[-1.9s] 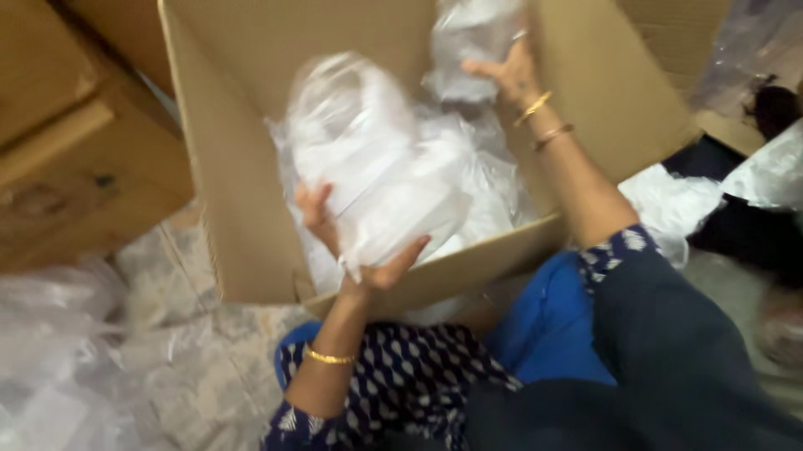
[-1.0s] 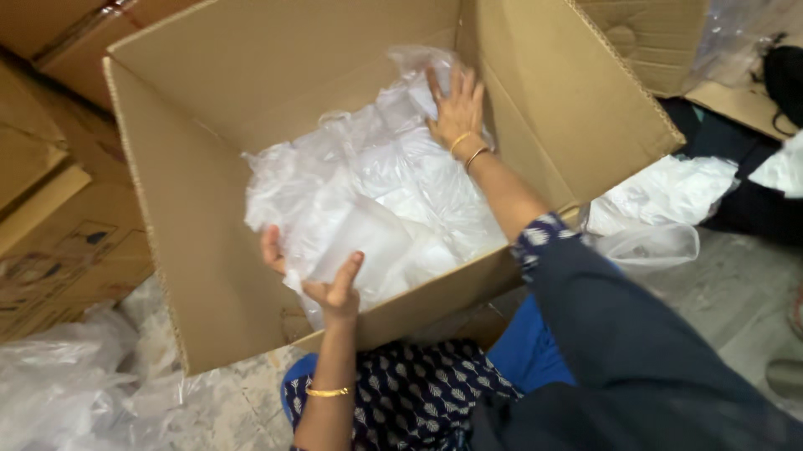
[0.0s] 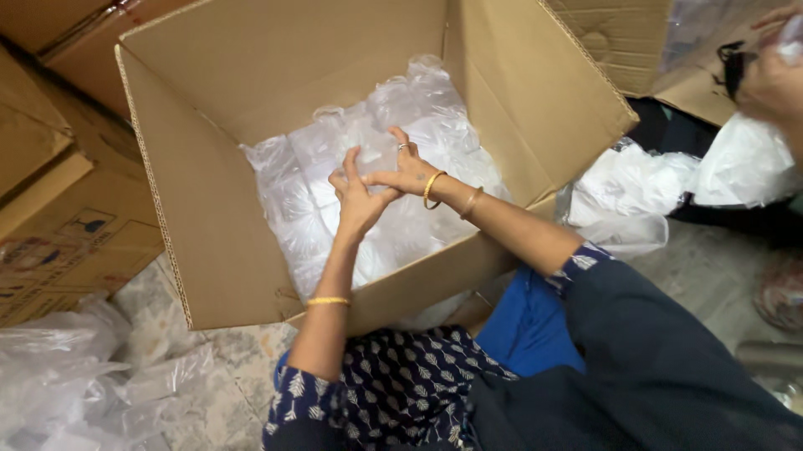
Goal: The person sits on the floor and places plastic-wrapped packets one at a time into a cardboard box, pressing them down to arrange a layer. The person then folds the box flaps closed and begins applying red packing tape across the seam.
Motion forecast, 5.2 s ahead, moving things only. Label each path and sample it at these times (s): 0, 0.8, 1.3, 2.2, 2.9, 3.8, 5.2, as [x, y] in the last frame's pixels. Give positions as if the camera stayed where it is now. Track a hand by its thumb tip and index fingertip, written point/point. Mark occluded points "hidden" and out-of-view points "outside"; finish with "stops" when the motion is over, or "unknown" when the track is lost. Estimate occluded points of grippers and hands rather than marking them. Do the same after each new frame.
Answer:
plastic-wrapped clear packet: [374, 157] [377, 175] [414, 157] [417, 164] [417, 164] [417, 164] hidden
plastic-wrapped clear packet: hidden hidden hidden hidden outside [222, 435] [332, 382]
left hand: [400, 188]/[348, 148] [385, 193]/[353, 158] [431, 191]/[398, 154] [395, 255]/[378, 235] outside [264, 439]/outside [330, 403]/[281, 398]
right hand: [368, 190]/[387, 129] [463, 141]/[427, 104] [442, 220]/[402, 161] [494, 188]/[453, 139] [292, 400]/[266, 412] [305, 450]/[235, 444] [343, 351]/[330, 335]

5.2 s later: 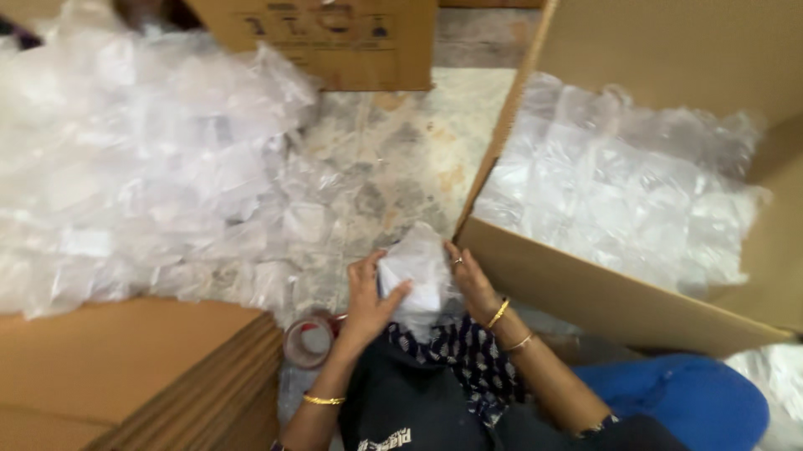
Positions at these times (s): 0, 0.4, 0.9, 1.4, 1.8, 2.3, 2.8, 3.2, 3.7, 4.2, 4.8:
plastic-wrapped clear packet: [415, 276] [430, 301] [423, 307] [425, 314] [424, 316] [425, 317] [425, 314] [426, 313] [425, 314] [423, 312] [417, 323]
plastic-wrapped clear packet: [305, 219] [305, 219] [299, 227] [370, 246] [365, 255] stops
plastic-wrapped clear packet: hidden [315, 178] [315, 178] [315, 178] [315, 178] [329, 177] [346, 205] [344, 221] [358, 206] [338, 219] [332, 221]
left hand: [412, 286]/[383, 249] [430, 339]/[384, 272] [315, 208]/[291, 201] [379, 257]/[365, 224] [366, 240]/[360, 193] [327, 202]/[339, 182] [350, 226]/[351, 185] [356, 192]/[332, 177] [372, 228]/[361, 193] [365, 239]/[347, 199] [350, 247]/[323, 212]
right hand: [451, 262]/[438, 245] [440, 347]/[456, 254] [427, 336]/[438, 286] [430, 336]/[443, 292] [428, 338]/[442, 293] [430, 338]/[445, 292] [430, 331]/[444, 289] [429, 331]/[445, 289] [427, 328]/[442, 286] [425, 323]/[440, 285] [434, 356]/[443, 302]

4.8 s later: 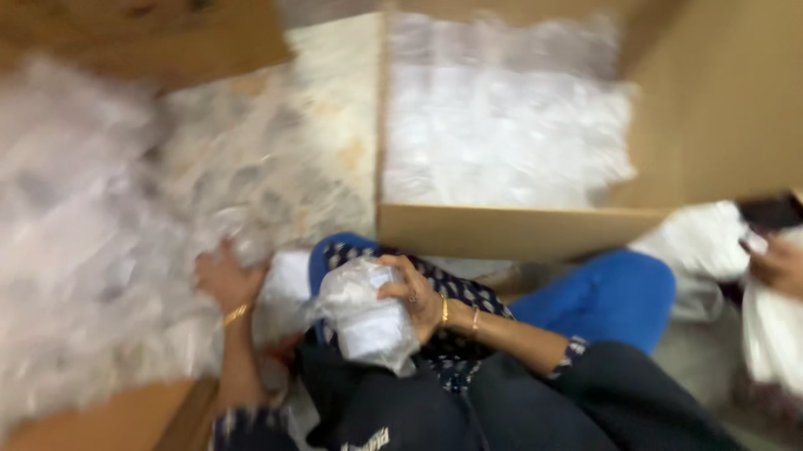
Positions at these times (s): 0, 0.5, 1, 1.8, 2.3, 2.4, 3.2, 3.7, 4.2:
plastic-wrapped clear packet: [368, 313] [505, 147] [495, 142] [513, 149] [513, 149] [513, 149] hidden hidden hidden
plastic-wrapped clear packet: [289, 278] [289, 278] [289, 278] [289, 278] [289, 278] [289, 278] [289, 278] [289, 278] [276, 252]
plastic-wrapped clear packet: [238, 241] [255, 263] [456, 136] [435, 179] [429, 175] [431, 178] hidden hidden hidden
left hand: [270, 260]/[224, 234] [302, 270]/[245, 261] [432, 186]/[448, 136] [445, 196]/[433, 161] [436, 176]/[439, 152] [436, 175]/[438, 151] [321, 264]/[299, 248] [312, 280]/[292, 241] [306, 266]/[252, 235]
right hand: [394, 341]/[384, 288] [515, 164]/[545, 122] [519, 172]/[494, 108] [559, 202]/[549, 153] [548, 209]/[541, 173] [542, 209]/[538, 178] [442, 113]/[442, 63] [486, 154]/[510, 79] [410, 136]/[407, 86]

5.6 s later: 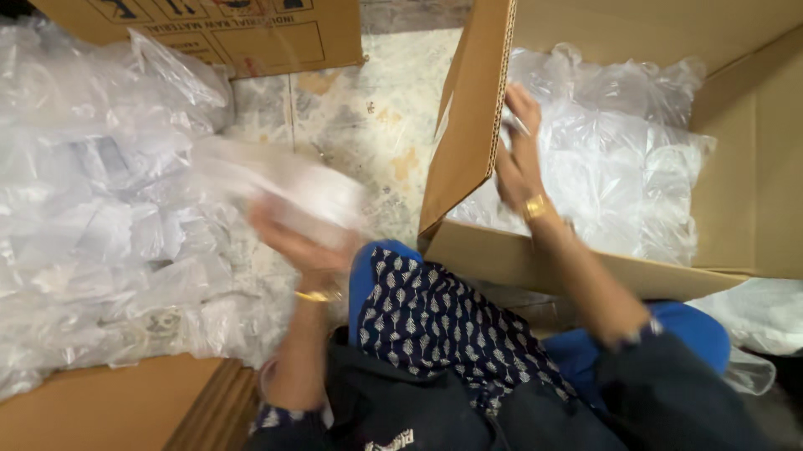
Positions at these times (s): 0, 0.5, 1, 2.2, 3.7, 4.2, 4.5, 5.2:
plastic-wrapped clear packet: [289, 194] [557, 149] [509, 17] [500, 40] stops
plastic-wrapped clear packet: hidden hidden hidden hidden [313, 275] [299, 274] [302, 275] [546, 194]
plastic-wrapped clear packet: hidden hidden hidden hidden [236, 245] [236, 245] [248, 232] [246, 276]
left hand: [353, 215]/[275, 193] [571, 222]/[599, 201] [550, 14]/outside [498, 150]/[479, 110] [231, 249]/[187, 251] [286, 244]/[221, 211] [296, 236]/[249, 205] [274, 289]/[192, 277]
right hand: [487, 141]/[503, 87] [578, 147]/[617, 117] [515, 1]/outside [461, 206]/[475, 159] [339, 278]/[313, 242] [324, 270]/[287, 249] [322, 260]/[284, 248] [590, 222]/[580, 170]

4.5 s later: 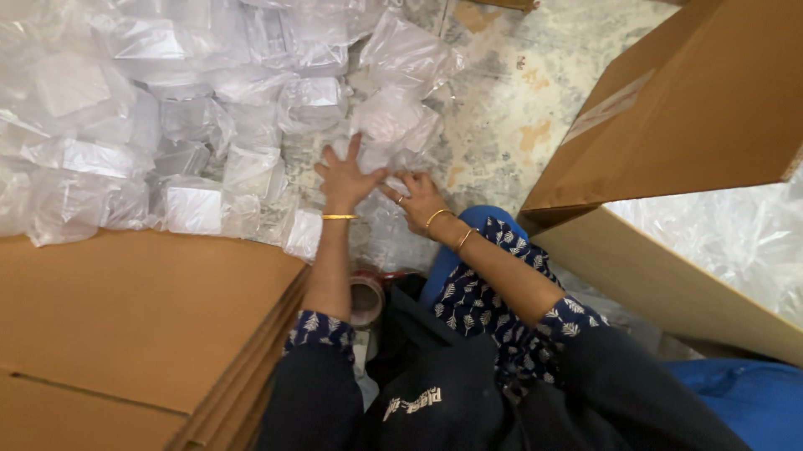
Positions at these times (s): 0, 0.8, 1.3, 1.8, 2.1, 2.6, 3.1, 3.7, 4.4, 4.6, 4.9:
plastic-wrapped clear packet: [386, 215] [745, 235] [643, 199] [696, 235] stops
plastic-wrapped clear packet: [366, 158] [356, 201] [655, 307] [724, 138] [768, 124] [736, 101] [698, 123] hidden hidden hidden hidden
plastic-wrapped clear packet: [397, 120] [397, 120] [397, 120] [397, 120] [397, 120] [397, 120] [397, 120] [397, 120] [404, 129] [392, 153] [440, 204]
plastic-wrapped clear packet: hidden hidden hidden hidden hidden hidden hidden hidden hidden [304, 225] [336, 202]
left hand: [394, 175]/[359, 128] [362, 221]/[296, 183] [551, 302]/[536, 246] [705, 142]/[659, 100] [758, 118]/[746, 47] [723, 95]/[723, 51] [674, 157]/[697, 96] [563, 232]/[579, 205] [416, 128]/[383, 106] [397, 155]/[380, 139] [336, 186]/[322, 168]
right hand: [408, 207]/[377, 183] [751, 276]/[779, 219] [627, 199]/[639, 166] [714, 142]/[681, 128] [715, 132]/[735, 116] [740, 88]/[731, 90] [684, 113]/[730, 69] [701, 183]/[744, 145] [409, 169]/[430, 98] [416, 167]/[426, 110] [451, 249]/[466, 184]

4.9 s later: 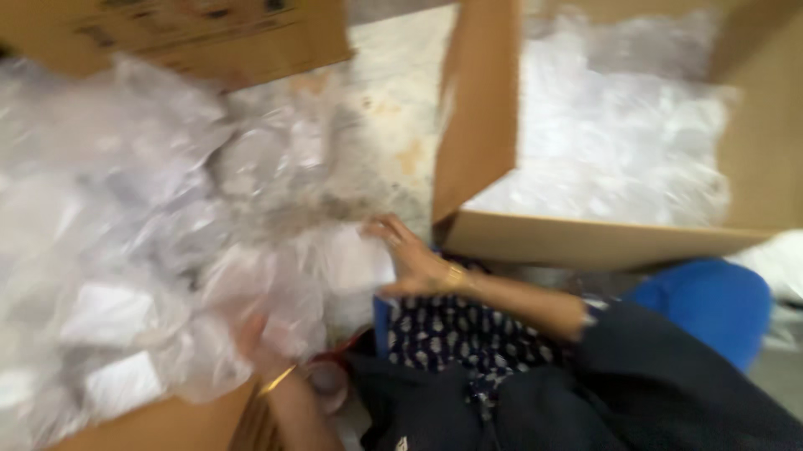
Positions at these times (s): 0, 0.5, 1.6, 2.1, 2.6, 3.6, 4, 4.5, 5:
plastic-wrapped clear packet: [351, 259] outside [531, 15] hidden hidden hidden hidden hidden hidden
plastic-wrapped clear packet: [263, 301] [588, 313] [566, 168] hidden hidden hidden hidden hidden hidden
plastic-wrapped clear packet: hidden hidden [286, 364] [221, 326] [255, 286] [350, 306] [357, 299] [232, 277] [306, 258]
plastic-wrapped clear packet: [305, 138] [305, 138] [305, 138] [305, 138] [305, 138] [305, 138] [314, 138] [337, 201] [785, 61]
left hand: [251, 289]/[234, 277] [547, 329]/[567, 245] [359, 252]/[324, 230] [264, 298]/[188, 338] [271, 271]/[214, 280] [363, 304]/[320, 272] [373, 316]/[336, 288] [269, 284]/[225, 270] [336, 285]/[291, 264]
right hand: [381, 295]/[364, 230] [615, 45]/[638, 3] [576, 174]/[576, 151] [451, 271]/[447, 263] [332, 313]/[302, 268] [324, 226]/[329, 169] [319, 183]/[324, 139] [363, 246]/[353, 197] [801, 81]/outside

